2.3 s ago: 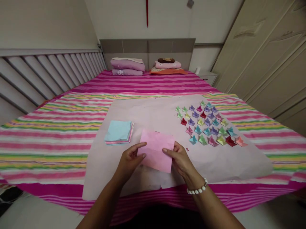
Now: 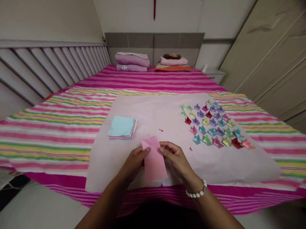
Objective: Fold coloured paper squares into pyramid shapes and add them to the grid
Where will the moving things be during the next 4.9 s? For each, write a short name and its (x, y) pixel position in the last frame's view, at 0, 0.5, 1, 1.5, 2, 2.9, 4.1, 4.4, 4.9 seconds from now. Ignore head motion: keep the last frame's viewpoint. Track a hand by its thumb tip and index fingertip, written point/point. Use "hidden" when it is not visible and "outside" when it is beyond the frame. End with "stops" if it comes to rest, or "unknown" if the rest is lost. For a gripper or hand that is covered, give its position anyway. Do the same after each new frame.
pink paper square: (154, 158) (155, 165) (151, 144) (150, 148) (152, 143) (159, 153) (158, 155) (158, 155) (156, 148)
left hand: (152, 147)/(157, 150) (157, 152)/(160, 157) (151, 146)/(159, 152) (152, 150)/(155, 146) (155, 151)/(156, 151) (154, 154)/(153, 145) (152, 151)/(147, 161) (153, 151)/(148, 160) (158, 150)/(159, 152)
right hand: (159, 149)/(157, 145) (158, 151)/(158, 143) (159, 147)/(161, 147) (161, 156)/(157, 154) (156, 152)/(160, 153) (160, 148)/(158, 145) (159, 149)/(159, 150) (159, 150)/(158, 149) (158, 152)/(154, 148)

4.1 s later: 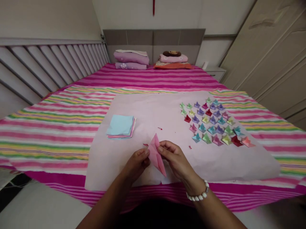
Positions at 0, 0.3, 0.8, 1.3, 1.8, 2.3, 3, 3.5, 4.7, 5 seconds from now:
pink paper square: (156, 154) (157, 153) (155, 147) (155, 152) (154, 152) (154, 152) (158, 151) (159, 154) (149, 149) (151, 149)
left hand: (151, 149)/(145, 159) (151, 149)/(146, 158) (157, 149)/(157, 150) (151, 156)/(153, 151) (154, 155)/(155, 151) (153, 151)/(155, 147) (153, 148)/(157, 147) (155, 176)/(159, 152) (156, 157)/(153, 159) (156, 154)/(155, 154)
right hand: (157, 147)/(157, 149) (157, 149)/(156, 148) (157, 150)/(153, 147) (159, 154)/(153, 151) (159, 153)/(152, 151) (159, 154)/(152, 151) (163, 150)/(160, 148) (164, 150)/(161, 148) (157, 154)/(156, 154) (157, 152)/(158, 154)

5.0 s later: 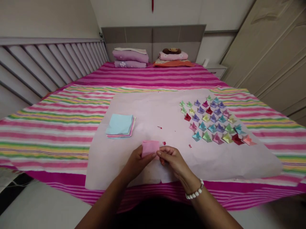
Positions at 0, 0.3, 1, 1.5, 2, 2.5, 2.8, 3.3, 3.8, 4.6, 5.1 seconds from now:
pink paper square: (151, 148) (152, 146) (155, 148) (154, 149) (155, 148) (154, 150) (154, 150) (154, 153) (154, 151) stops
left hand: (155, 153)/(155, 153) (153, 151)/(152, 145) (152, 151)/(148, 146) (152, 153)/(154, 143) (147, 153)/(158, 152) (152, 153)/(153, 151) (153, 154)/(153, 146) (154, 155)/(153, 146) (154, 154)/(153, 150) (154, 151)/(155, 150) (154, 151)/(150, 144)
right hand: (157, 151)/(157, 153) (154, 154)/(159, 156) (160, 152)/(159, 140) (162, 153)/(160, 151) (166, 148)/(158, 147) (157, 152)/(158, 150) (157, 152)/(157, 149) (156, 152)/(155, 150) (156, 152)/(156, 145) (158, 148)/(159, 151) (157, 149)/(159, 152)

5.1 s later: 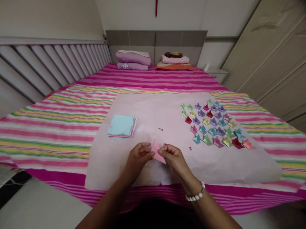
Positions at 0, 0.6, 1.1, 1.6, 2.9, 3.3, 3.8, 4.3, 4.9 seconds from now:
left hand: (156, 153)/(151, 145) (157, 156)/(151, 146) (156, 156)/(153, 155) (152, 151)/(151, 153) (153, 153)/(154, 147) (151, 154)/(155, 150) (149, 154)/(156, 153) (153, 152)/(154, 154) (156, 151)/(157, 149)
right hand: (158, 150)/(160, 154) (160, 151)/(161, 152) (161, 151)/(161, 153) (160, 150)/(158, 153) (157, 152)/(154, 153) (159, 151)/(155, 151) (158, 149)/(157, 148) (157, 153)/(156, 150) (156, 152)/(158, 155)

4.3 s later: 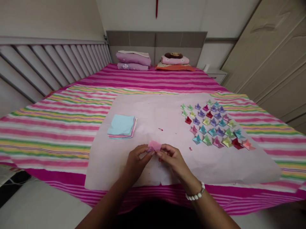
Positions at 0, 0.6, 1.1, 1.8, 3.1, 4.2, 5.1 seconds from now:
pink paper square: (154, 148) (154, 148) (155, 153) (156, 148) (157, 152) (158, 155) (160, 150)
left hand: (153, 152)/(154, 154) (156, 151)/(157, 149) (153, 154)/(154, 151) (157, 152)/(150, 145) (155, 154)/(157, 154) (154, 153)/(151, 153) (159, 152)/(155, 145)
right hand: (157, 153)/(156, 150) (156, 152)/(158, 155) (158, 153)/(159, 152) (157, 151)/(161, 139) (158, 153)/(157, 154) (158, 150)/(160, 155) (160, 151)/(157, 151)

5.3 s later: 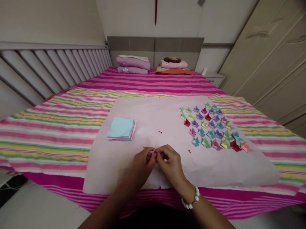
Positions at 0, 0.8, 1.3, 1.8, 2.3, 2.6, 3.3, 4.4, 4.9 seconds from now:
left hand: (157, 154)/(159, 153) (155, 154)/(158, 152) (156, 151)/(154, 151) (152, 148)/(151, 153) (154, 153)/(150, 152) (156, 156)/(154, 154) (158, 157)/(154, 157) (154, 156)/(155, 156) (153, 156)/(153, 160)
right hand: (158, 153)/(155, 154) (159, 149)/(158, 152) (152, 157)/(155, 162) (149, 158)/(154, 165) (154, 156)/(157, 155) (156, 158)/(157, 154) (159, 156)/(157, 156) (157, 154)/(154, 158) (156, 155)/(155, 161)

